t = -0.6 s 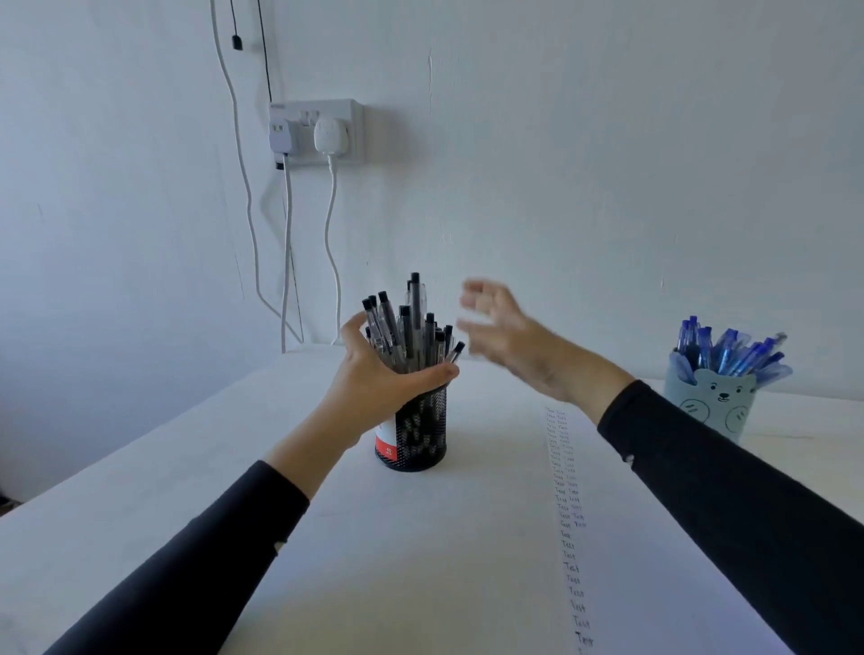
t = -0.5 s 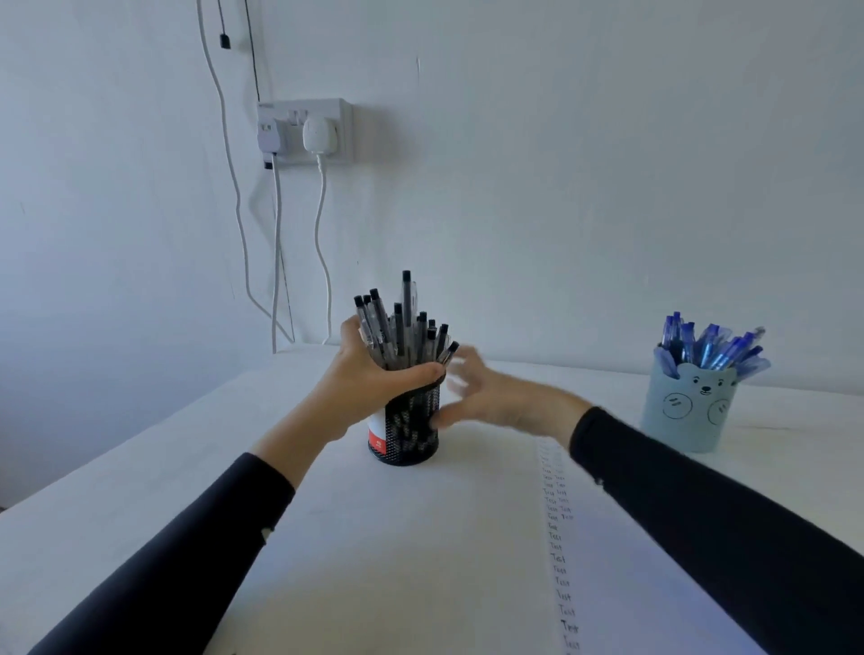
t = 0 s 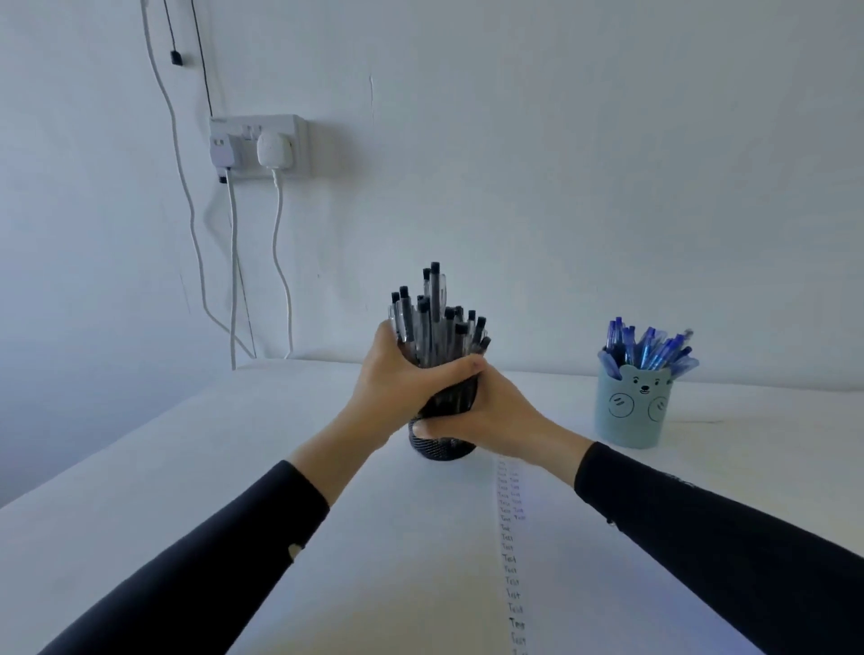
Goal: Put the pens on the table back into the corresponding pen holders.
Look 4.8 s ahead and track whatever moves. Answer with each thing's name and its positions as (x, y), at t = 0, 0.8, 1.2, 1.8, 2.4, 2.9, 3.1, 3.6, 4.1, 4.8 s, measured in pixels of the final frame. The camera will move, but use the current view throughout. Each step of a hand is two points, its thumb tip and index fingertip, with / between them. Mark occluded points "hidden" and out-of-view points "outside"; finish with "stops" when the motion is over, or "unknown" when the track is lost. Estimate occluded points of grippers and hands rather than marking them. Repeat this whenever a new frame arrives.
black mesh holder with black pens: (441, 405) (567, 444) (573, 450) (570, 454) (574, 464) (583, 437) (577, 444) (568, 444) (582, 436) (575, 440)
left hand: (483, 363)/(433, 330) (628, 397)/(577, 377) (604, 425)/(607, 400) (590, 340)/(583, 278) (617, 395)/(574, 322) (658, 418)/(586, 278) (629, 403)/(601, 309) (620, 377)/(620, 333) (636, 390)/(528, 287) (641, 392)/(608, 304)
right hand: (420, 427)/(421, 380) (534, 461)/(558, 402) (545, 466)/(569, 392) (553, 467)/(555, 393) (570, 481)/(544, 415) (547, 442)/(552, 390) (536, 443)/(551, 399) (546, 459)/(561, 394) (541, 442)/(586, 385) (540, 444)/(568, 385)

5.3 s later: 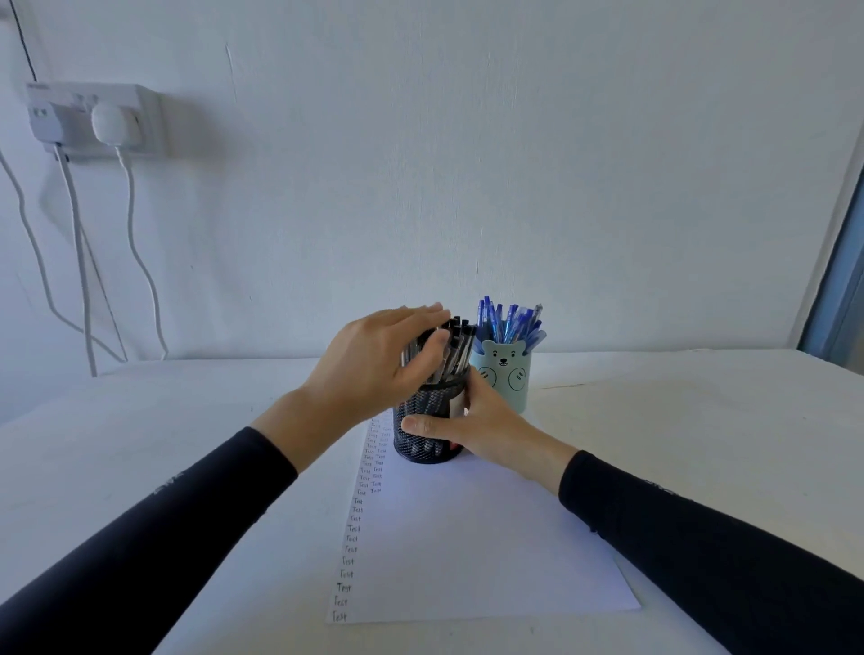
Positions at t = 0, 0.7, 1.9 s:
black mesh holder with black pens: (431, 415) (421, 388) (423, 371)
left hand: (446, 335)/(451, 301) (439, 407)/(413, 352) (443, 382)/(411, 346)
right hand: (413, 425)/(431, 374) (480, 382)/(507, 345) (476, 366)/(507, 332)

